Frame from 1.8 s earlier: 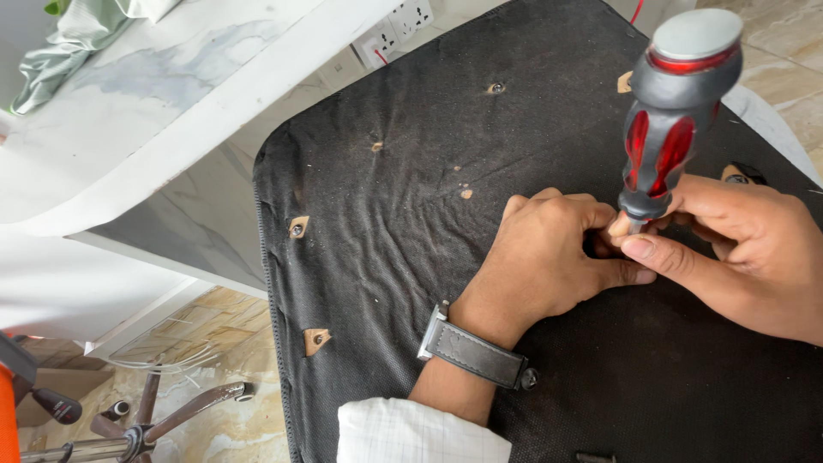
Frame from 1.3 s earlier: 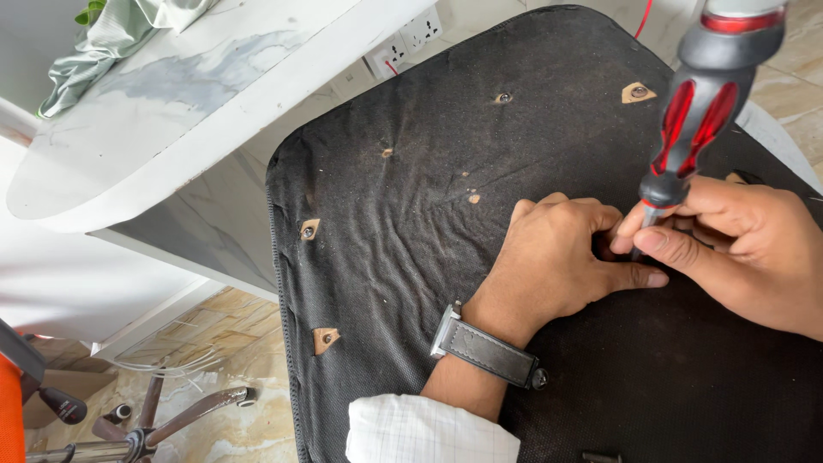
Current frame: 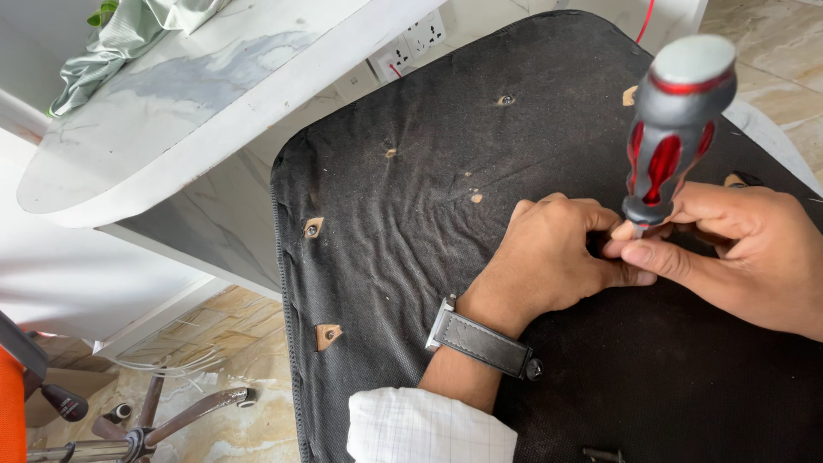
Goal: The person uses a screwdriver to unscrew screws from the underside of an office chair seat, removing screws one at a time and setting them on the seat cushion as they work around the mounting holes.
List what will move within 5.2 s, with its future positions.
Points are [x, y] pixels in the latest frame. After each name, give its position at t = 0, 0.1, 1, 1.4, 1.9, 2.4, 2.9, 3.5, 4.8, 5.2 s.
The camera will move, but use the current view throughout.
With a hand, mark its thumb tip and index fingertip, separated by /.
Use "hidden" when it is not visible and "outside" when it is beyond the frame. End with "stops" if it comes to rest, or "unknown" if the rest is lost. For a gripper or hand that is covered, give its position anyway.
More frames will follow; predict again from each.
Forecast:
red and gray screwdriver: [661, 167] [683, 177] [677, 150] [706, 131] [710, 153] [718, 150] [700, 196] [765, 167] [750, 142] [737, 150]
left hand: [654, 283]/[627, 242] [651, 283]/[620, 250] [654, 280]/[621, 255] [645, 285]/[615, 256] [646, 273]/[614, 258] [640, 269]/[618, 248] [647, 264]/[612, 248] [632, 258]/[621, 243] [644, 274]/[614, 255] [636, 264]/[619, 247]
right hand: [634, 253]/[625, 240] [634, 256]/[627, 241] [646, 241]/[622, 238] [650, 229]/[633, 226] [644, 242]/[637, 228] [648, 237]/[635, 223] [636, 250]/[642, 240] [677, 203]/[668, 212] [682, 191]/[665, 201] [670, 206]/[656, 198]

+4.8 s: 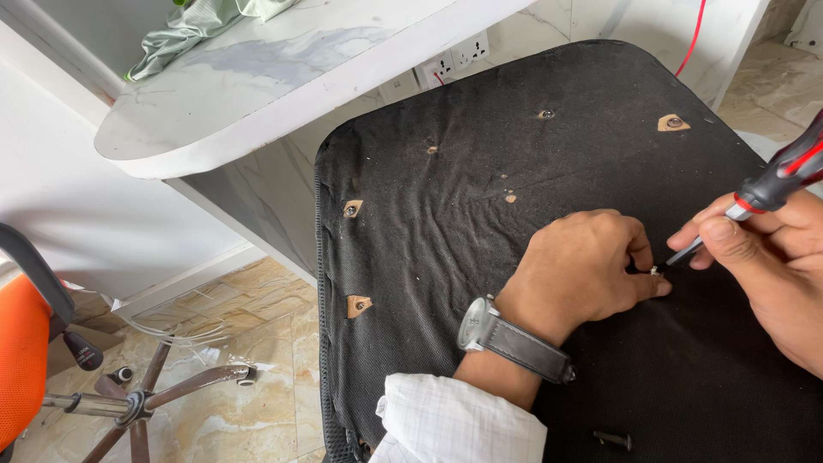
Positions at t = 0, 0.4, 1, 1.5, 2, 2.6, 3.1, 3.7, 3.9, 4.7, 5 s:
red and gray screwdriver: [778, 183] [765, 189] [763, 179] [755, 143] [784, 161] [764, 142] [802, 145] outside outside outside outside
silver screw with dark head: [656, 270] [657, 269] [658, 265] hidden hidden [648, 277] [614, 246] [578, 214] stops
left hand: [663, 294]/[635, 273] [656, 284]/[640, 267] [666, 281]/[641, 258] [672, 282]/[642, 254] [666, 273]/[633, 268] [661, 264]/[627, 255] [626, 230]/[611, 208] [785, 222]/[755, 207] [786, 217]/[753, 208] [775, 220]/[743, 206] [782, 217]/[740, 207]
right hand: [708, 221]/[689, 230] [694, 233]/[681, 225] [689, 229]/[674, 229] [694, 217]/[664, 216] [715, 209]/[687, 210] [708, 216]/[688, 220] unknown

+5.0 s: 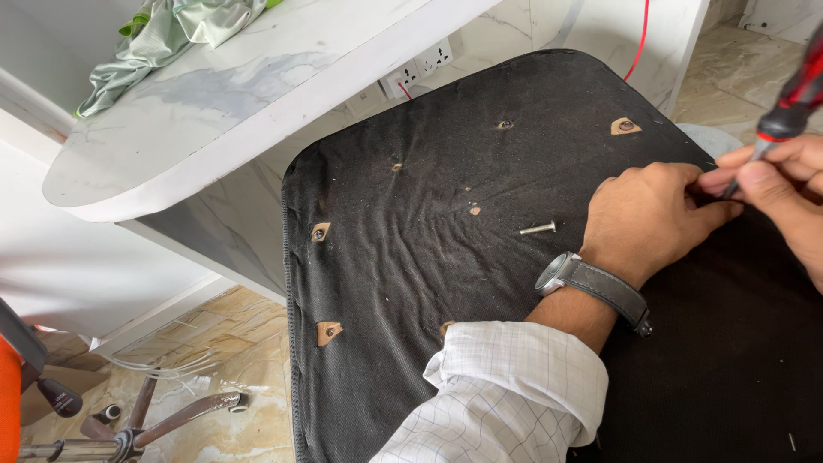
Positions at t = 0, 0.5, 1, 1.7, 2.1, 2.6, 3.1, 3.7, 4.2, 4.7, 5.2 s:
red and gray screwdriver: [787, 113] [766, 109] [770, 96] [778, 117] [774, 104] [779, 100] [770, 103] [802, 123] [799, 120] [793, 117] [804, 124]
left hand: [743, 211]/[704, 202] [740, 210]/[701, 200] [735, 212]/[698, 198] [733, 211]/[701, 195] [736, 207]/[701, 197] [736, 209]/[702, 198] [736, 216]/[700, 198] [726, 223]/[691, 204] [726, 226]/[693, 204] [735, 224]/[692, 206] [734, 223]/[695, 204]
right hand: [753, 169]/[738, 164] [737, 182]/[715, 181] [729, 179]/[711, 176] [727, 177]/[718, 172] [730, 178]/[722, 167] [733, 176]/[725, 167] [732, 177]/[725, 170] [736, 176]/[729, 171] [740, 175]/[744, 164] [744, 173]/[738, 167] [746, 168]/[725, 171]

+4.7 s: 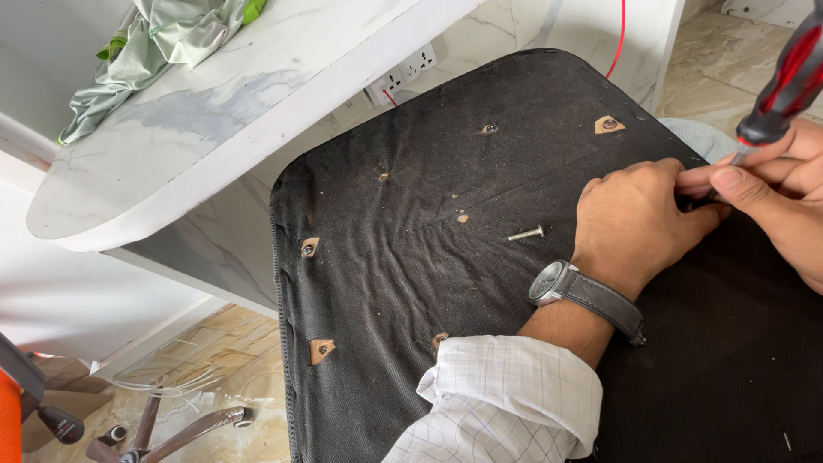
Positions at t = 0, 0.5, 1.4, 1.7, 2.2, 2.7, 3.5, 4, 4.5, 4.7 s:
red and gray screwdriver: [777, 107] [789, 113] [774, 93] [768, 111] [778, 104] [770, 96] [781, 103] [750, 113] [718, 137] [733, 122]
left hand: [726, 218]/[681, 201] [725, 216]/[685, 198] [727, 216]/[683, 200] [727, 216]/[685, 201] [725, 214]/[686, 201] [724, 215]/[684, 201] [722, 217]/[685, 202] [719, 217]/[678, 206] [706, 213]/[667, 208] [706, 212]/[667, 205]
right hand: [732, 165]/[726, 159] [734, 160]/[713, 164] [736, 157]/[716, 156] [723, 172]/[722, 163] [722, 167]/[723, 164] [720, 168]/[719, 156] [725, 170]/[700, 174] [717, 176]/[689, 180] [691, 193]/[700, 182] [701, 188]/[686, 182]

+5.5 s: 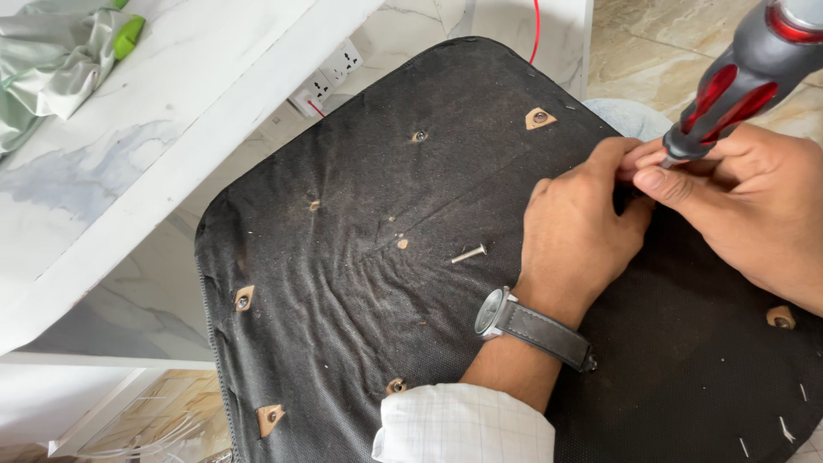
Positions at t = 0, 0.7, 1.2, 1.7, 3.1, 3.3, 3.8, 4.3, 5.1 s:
red and gray screwdriver: [718, 113] [752, 67] [756, 79] [754, 70] [720, 70] [731, 66] [702, 67] [721, 78] [695, 74]
silver screw with dark head: [633, 196] [642, 192] [639, 192] [651, 194] [642, 191] [642, 192] [648, 194] [643, 192] [655, 191]
left hand: [649, 198]/[642, 155] [668, 201]/[636, 181] [660, 200]/[628, 191] [689, 206]/[636, 197] [659, 208]/[630, 189] [657, 209]/[630, 188] [665, 213]/[633, 192] [664, 212]/[629, 194] [662, 209]/[636, 187]
right hand: [649, 173]/[640, 163] [673, 143]/[676, 148] [667, 152]/[662, 161] [679, 139]/[689, 153] [667, 151]/[656, 155] [663, 147]/[663, 140] [657, 150]/[652, 147] [660, 155]/[650, 153] [678, 147]/[665, 146]

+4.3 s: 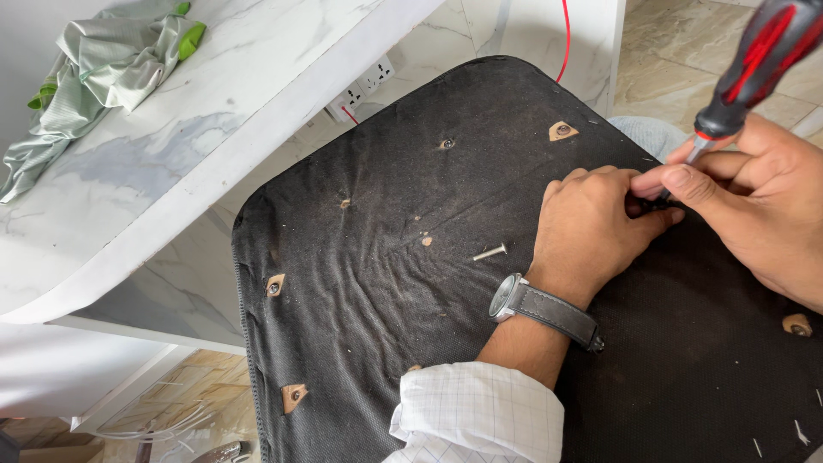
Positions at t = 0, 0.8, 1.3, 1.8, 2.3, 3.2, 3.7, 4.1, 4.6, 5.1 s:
red and gray screwdriver: [736, 96] [711, 92] [771, 80] [673, 48] [622, 28] [616, 34] [607, 35] [612, 33] [581, 46] [603, 35]
silver screw with dark head: [658, 202] [669, 201] [513, 172] hidden hidden hidden [503, 165] [503, 171] hidden hidden
dark-headed screw: [563, 130] [563, 130] [563, 130] [568, 123] [571, 121] [576, 117] hidden hidden hidden hidden
left hand: [677, 221]/[644, 204] [675, 218]/[652, 197] [514, 183]/[513, 170] [581, 129]/[557, 122] [582, 125]/[570, 122] [590, 124]/[567, 122] [593, 121]/[555, 118] [589, 119]/[563, 118] stops
right hand: [675, 166]/[666, 165] [692, 159]/[681, 158] [685, 124]/[665, 127] [596, 94]/[584, 99] [584, 91]/[589, 85] [586, 87]/[587, 88] [587, 87]/[593, 84] [580, 93]/[592, 93] [573, 98]/[581, 97] [585, 88]/[589, 88]

